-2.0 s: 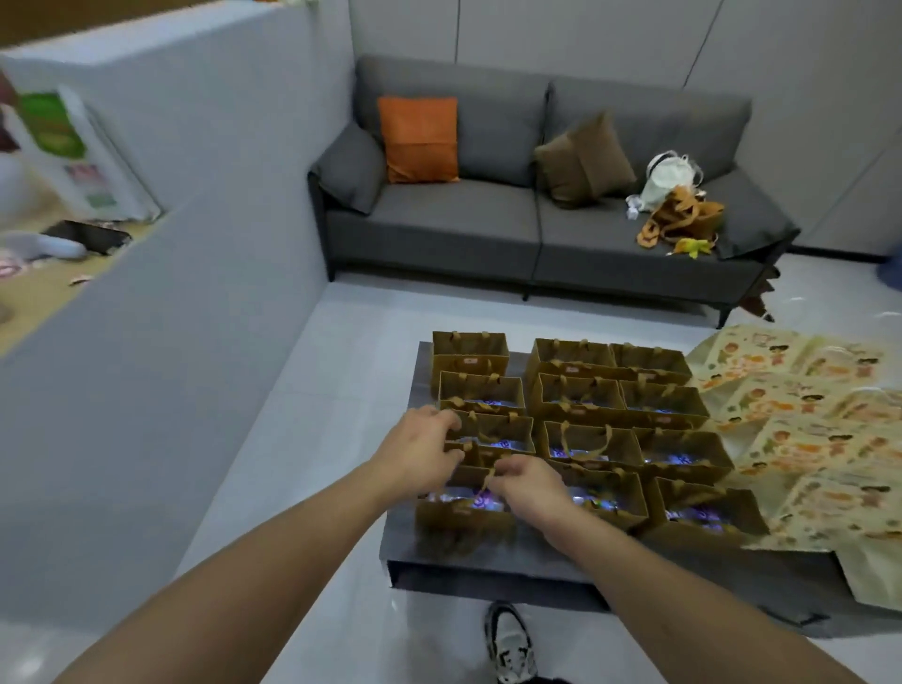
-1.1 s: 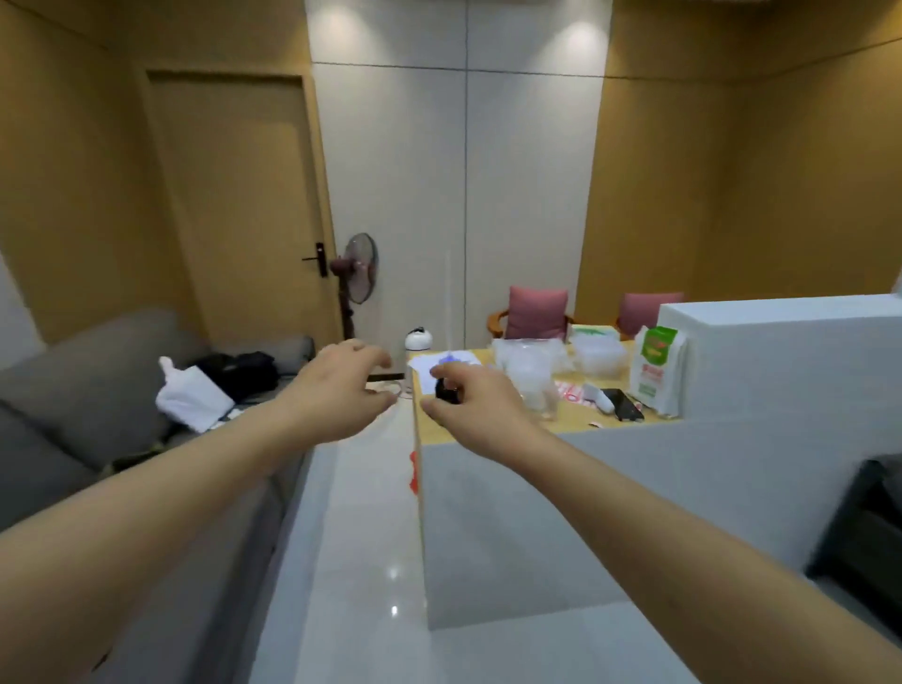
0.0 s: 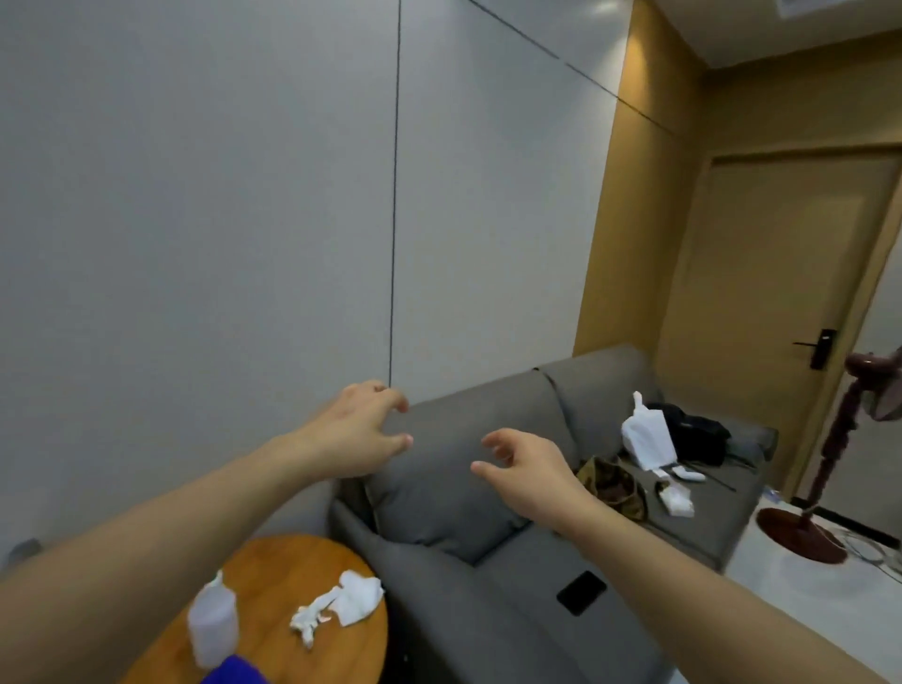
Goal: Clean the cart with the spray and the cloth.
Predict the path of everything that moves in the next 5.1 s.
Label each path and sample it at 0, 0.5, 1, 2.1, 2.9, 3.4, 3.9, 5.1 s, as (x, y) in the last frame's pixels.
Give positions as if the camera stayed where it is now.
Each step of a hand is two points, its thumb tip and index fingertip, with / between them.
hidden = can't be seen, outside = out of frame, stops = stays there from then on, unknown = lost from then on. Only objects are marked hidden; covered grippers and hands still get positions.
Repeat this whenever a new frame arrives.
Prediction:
white spray bottle with green nozzle: (213, 622) (213, 622) (213, 622) (168, 680) outside outside outside outside
left hand: (413, 434)/(406, 405) (222, 480)/(206, 464) (135, 561)/(103, 556) (29, 661)/outside outside outside outside outside
right hand: (471, 460)/(482, 439) (289, 498)/(298, 487) (230, 561)/(234, 537) (83, 566)/(87, 595) outside outside outside outside

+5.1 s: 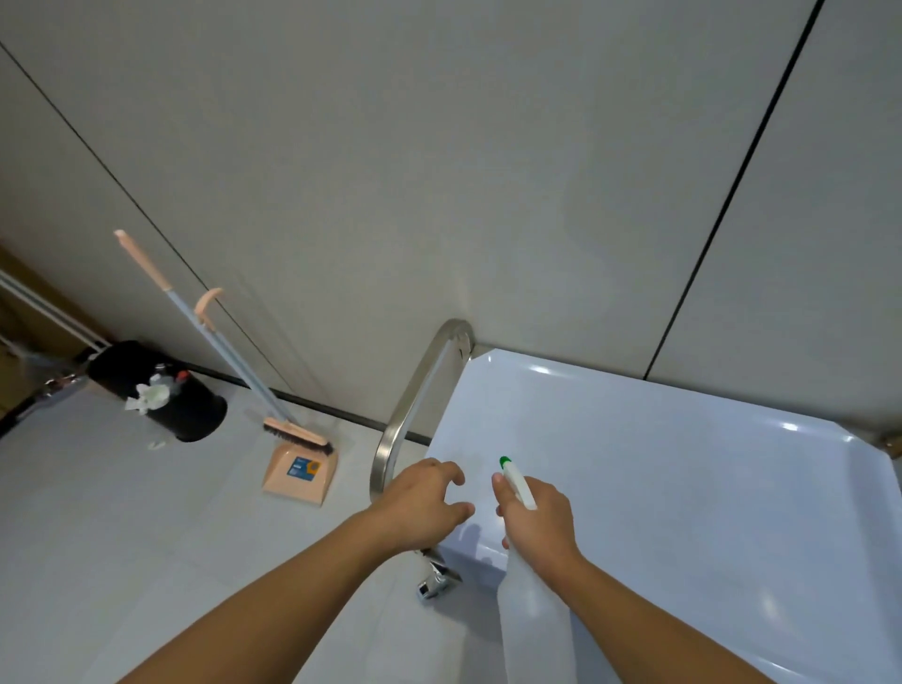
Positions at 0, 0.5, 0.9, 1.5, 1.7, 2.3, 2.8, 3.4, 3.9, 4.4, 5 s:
white spray bottle with green nozzle: (533, 606) (620, 653) outside outside outside outside outside outside outside (531, 667) (467, 635)
left hand: (475, 499)/(466, 470) (567, 518)/(561, 484) (646, 586)/(645, 544) outside/(752, 634) outside/(787, 660) outside outside outside/(630, 676) (562, 661)/(557, 639) (504, 630)/(500, 615) (454, 600)/(452, 583)
right hand: (499, 471)/(501, 509) (603, 491)/(593, 526) (728, 572)/(710, 614) outside outside outside outside (695, 660)/(693, 680) (609, 617)/(610, 634) (524, 580)/(528, 599) (451, 556)/(455, 578)

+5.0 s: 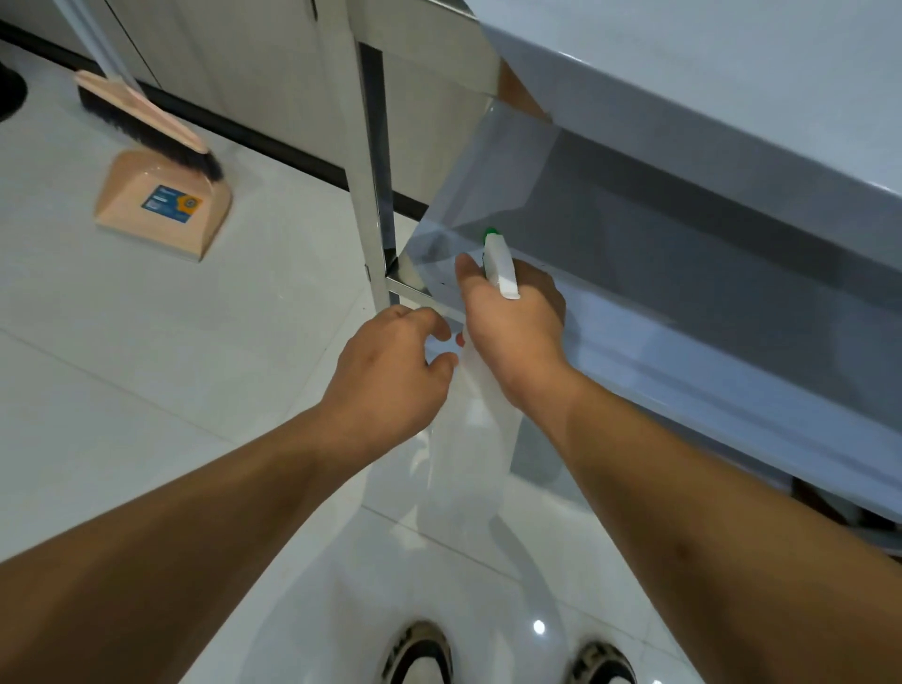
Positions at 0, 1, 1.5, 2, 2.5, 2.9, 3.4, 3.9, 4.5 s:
white spray bottle with green nozzle: (479, 402) (708, 474) outside outside (798, 662) (706, 560) (690, 553) (623, 527) (542, 496)
left hand: (451, 343)/(446, 318) (610, 402)/(603, 384) (761, 483)/(755, 448) (835, 560)/(823, 523) (699, 560)/(700, 542) (685, 518)/(683, 502) (624, 491)/(627, 474) (559, 462)/(560, 446) (491, 451)/(491, 431)
right hand: (463, 249)/(468, 290) (738, 322)/(728, 373) outside outside (824, 572)/(820, 590) (759, 496)/(744, 513) (730, 472)/(727, 484) (641, 441)/(631, 455) (541, 407)/(535, 429)

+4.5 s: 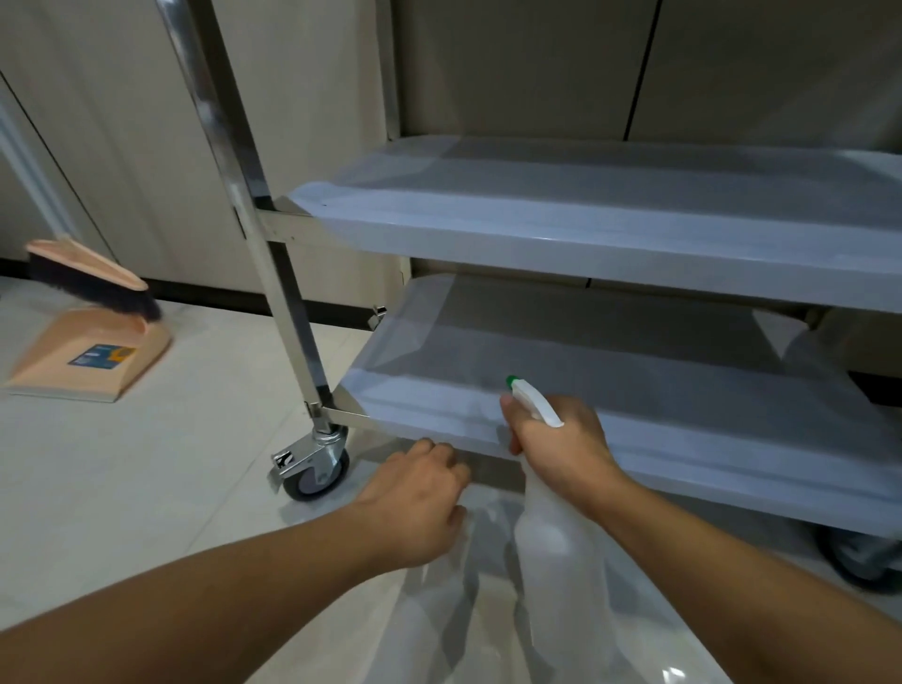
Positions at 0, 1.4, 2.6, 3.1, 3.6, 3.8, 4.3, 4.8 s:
white spray bottle with green nozzle: (558, 543) (695, 561) outside outside hidden hidden hidden hidden
left hand: (465, 499)/(461, 476) (572, 477)/(571, 448) (729, 530)/(730, 498) (820, 656)/(797, 581) unknown
right hand: (509, 391)/(514, 435) (628, 397)/(639, 436) outside outside unknown

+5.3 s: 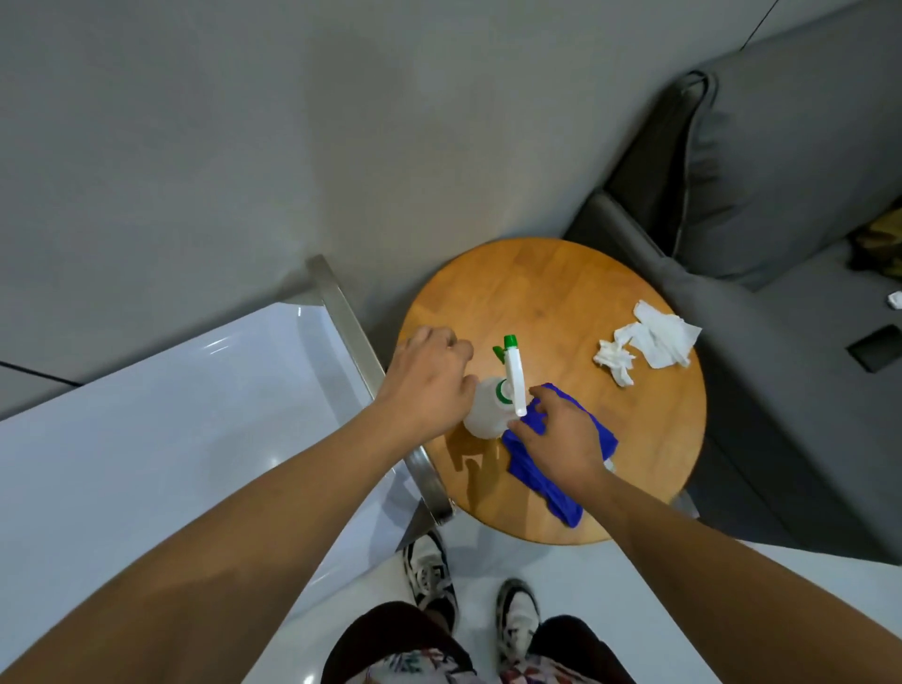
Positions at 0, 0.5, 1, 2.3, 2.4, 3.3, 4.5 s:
blue cleaning cloth: (560, 458) (563, 451) (556, 450) (357, 531) (358, 526) (303, 387) (312, 562)
left hand: (476, 369)/(467, 348) (510, 441)/(492, 452) (535, 529)/(511, 523) (256, 626)/(245, 596) (260, 608)/(251, 577) (214, 505)/(177, 418) (217, 512)/(177, 421)
right hand: (509, 416)/(530, 387) (542, 467)/(552, 409) (546, 488)/(545, 425) (302, 596)/(330, 509) (294, 591)/(330, 502) (232, 403)/(267, 347) (243, 612)/(279, 542)

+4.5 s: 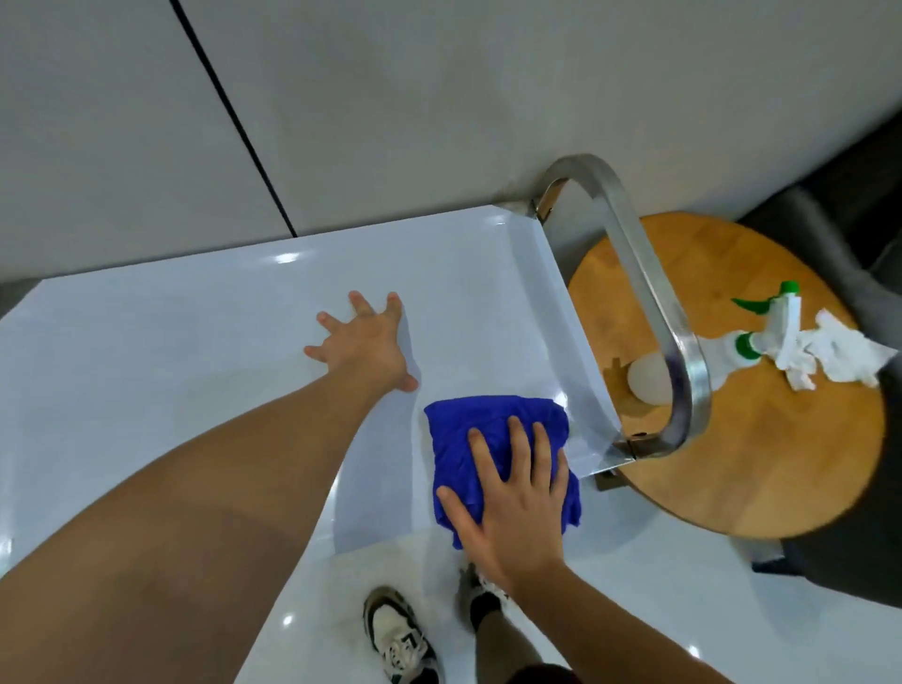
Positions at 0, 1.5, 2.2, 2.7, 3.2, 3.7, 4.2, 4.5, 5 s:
blue cleaning cloth: (500, 465) (361, 320) (318, 505) (277, 430) (204, 295) (227, 384) (229, 491) (140, 505) (81, 495)
left hand: (417, 390)/(391, 292) (253, 421)/(247, 317) (264, 420)/(236, 328) (166, 423)/(121, 353) (168, 427)/(131, 358) (165, 425)/(94, 361) (166, 430)/(102, 365) (55, 454)/(22, 444) outside
right hand: (447, 489)/(477, 435) (294, 330)/(325, 281) (238, 522)/(285, 461) (203, 463)/(235, 395) (125, 308)/(160, 263) (163, 418)/(187, 362) (188, 575)/(168, 520) (97, 617)/(55, 559) (46, 598)/(9, 540)

